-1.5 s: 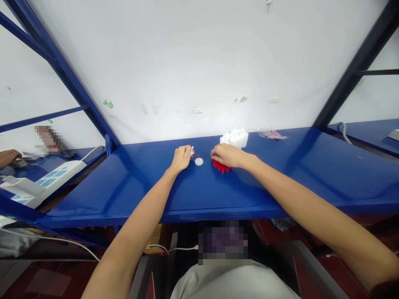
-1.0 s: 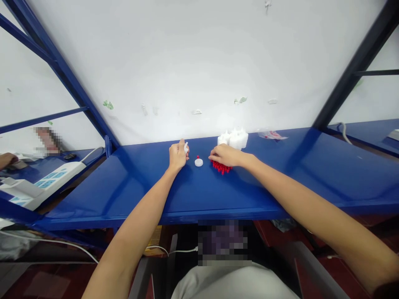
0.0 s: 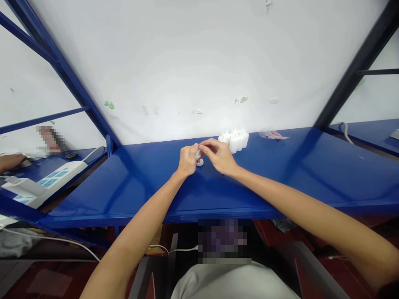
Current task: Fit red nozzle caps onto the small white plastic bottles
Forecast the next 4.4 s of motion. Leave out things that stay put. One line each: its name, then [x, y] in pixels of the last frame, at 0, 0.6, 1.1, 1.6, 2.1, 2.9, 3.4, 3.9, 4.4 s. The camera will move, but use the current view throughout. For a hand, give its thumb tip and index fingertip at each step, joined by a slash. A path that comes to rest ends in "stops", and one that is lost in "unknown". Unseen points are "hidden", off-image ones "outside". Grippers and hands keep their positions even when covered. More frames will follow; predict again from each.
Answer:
left hand: [197, 143]/[199, 159] [198, 143]/[200, 161] [201, 147]/[198, 162] [186, 138]/[192, 150] [209, 154]/[208, 167] [203, 147]/[204, 167] [202, 145]/[203, 167] [198, 147]/[203, 160] [202, 151]/[202, 154]
right hand: [200, 147]/[198, 149] [200, 149]/[198, 149] [199, 153]/[198, 154] [200, 152]/[199, 152] [220, 154]/[217, 156] [216, 155]/[218, 156] [216, 155]/[219, 157] [200, 152]/[199, 156] [196, 158]/[194, 161]

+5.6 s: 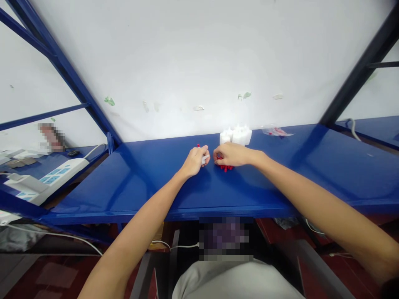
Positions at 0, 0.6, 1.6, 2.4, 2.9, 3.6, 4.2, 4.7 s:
small white plastic bottle: [203, 159] [204, 157] [200, 157] [199, 153] [199, 152] [198, 149] [202, 156] [201, 154]
left hand: [207, 145]/[207, 164] [205, 139]/[210, 154] [205, 145]/[206, 152] [195, 141]/[198, 140] unknown
right hand: [218, 163]/[218, 164] [213, 148]/[212, 150] [204, 151]/[205, 149] [201, 143]/[206, 134] [197, 141]/[198, 139] [225, 168]/[227, 169] [205, 157]/[204, 158] [204, 162]/[200, 163]

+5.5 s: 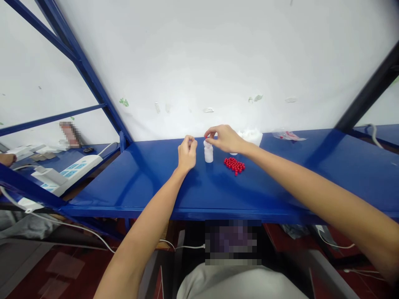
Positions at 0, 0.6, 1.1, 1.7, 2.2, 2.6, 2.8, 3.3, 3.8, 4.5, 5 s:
small white plastic bottle: [209, 152] [202, 147] [203, 148] [202, 144] stops
small white plastic bottle: hidden [243, 143] [219, 151] [215, 159] [212, 159] [213, 159] [214, 159] [213, 160] [213, 160] [214, 158] [214, 156]
left hand: [197, 142]/[198, 145] [205, 153]/[201, 145] [201, 138]/[200, 140] [224, 160]/[224, 155] [222, 156]/[215, 164] [223, 158]/[216, 164] [223, 158]/[216, 164] [219, 152]/[216, 164] [219, 151]/[215, 165] [217, 160]/[214, 166] [219, 151]/[217, 159]
right hand: [208, 139]/[205, 138] [238, 136]/[238, 136] [224, 142]/[219, 145] [236, 151]/[229, 150] [239, 159]/[226, 159] [237, 159]/[230, 161] [239, 159]/[233, 160] [244, 156]/[240, 158] [221, 158]/[223, 150] [219, 163]/[215, 160] [216, 159]/[215, 156]

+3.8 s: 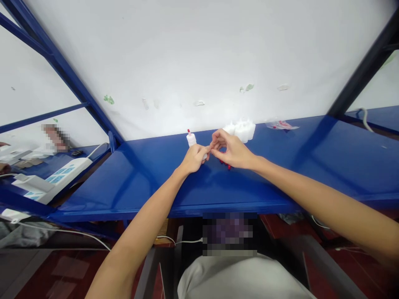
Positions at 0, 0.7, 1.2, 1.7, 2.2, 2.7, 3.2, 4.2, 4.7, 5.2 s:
left hand: [210, 146]/[208, 161] [208, 155]/[206, 162] [210, 146]/[209, 154] [201, 145]/[203, 158] [205, 144]/[210, 150] [210, 151]/[213, 151] [198, 147]/[199, 149] [201, 136]/[202, 145] [205, 142]/[204, 145] [197, 139]/[200, 138]
right hand: [212, 153]/[213, 145] [210, 159]/[205, 156] [207, 154]/[205, 152] [212, 150]/[207, 150] [206, 152]/[200, 148] [207, 156]/[199, 148] [211, 135]/[208, 135] [200, 146]/[198, 132] [201, 150]/[196, 133] [199, 145]/[199, 146]

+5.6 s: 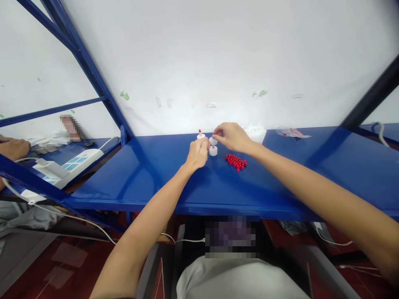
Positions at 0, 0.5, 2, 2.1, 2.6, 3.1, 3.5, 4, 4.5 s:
left hand: [206, 142]/[208, 151] [212, 149]/[216, 150] [214, 139]/[217, 143] [214, 140]/[217, 143] [217, 147]/[218, 143] [200, 136]/[205, 141] [205, 145]/[209, 151] [210, 146]/[211, 157] [215, 148]/[219, 153]
right hand: [214, 137]/[214, 138] [249, 143]/[252, 146] [215, 146]/[214, 144] [214, 147]/[214, 145] [212, 152]/[209, 152] [218, 130]/[215, 129] [212, 138]/[207, 135] [229, 153]/[229, 155] [235, 154]/[228, 156]

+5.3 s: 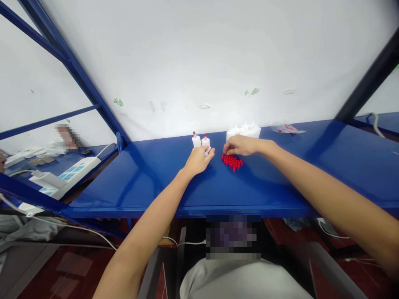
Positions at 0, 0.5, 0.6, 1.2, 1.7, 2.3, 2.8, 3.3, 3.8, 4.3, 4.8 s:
white plastic nozzle top: [208, 151] [212, 152] [213, 151] [212, 149] [220, 138] [211, 119] [205, 134] stops
red nozzle cap: hidden [221, 148] [218, 146] hidden hidden hidden [204, 128] stops
left hand: [214, 149]/[207, 158] [220, 156]/[216, 155] [221, 155]/[216, 156] [218, 145]/[218, 152] [223, 234]/[223, 230] [220, 261]/[219, 240] [223, 268]/[225, 245] [230, 268]/[230, 245] [219, 244]/[225, 241] [222, 189]/[226, 190] [219, 149]/[218, 159]
right hand: [228, 155]/[224, 156] [224, 150]/[222, 151] [222, 149]/[219, 149] [216, 155]/[209, 147] [222, 139]/[219, 130] [214, 124]/[207, 121] [205, 137]/[198, 129] [210, 135]/[205, 127] [249, 130]/[244, 124] [245, 135]/[240, 127] [244, 135]/[238, 130]

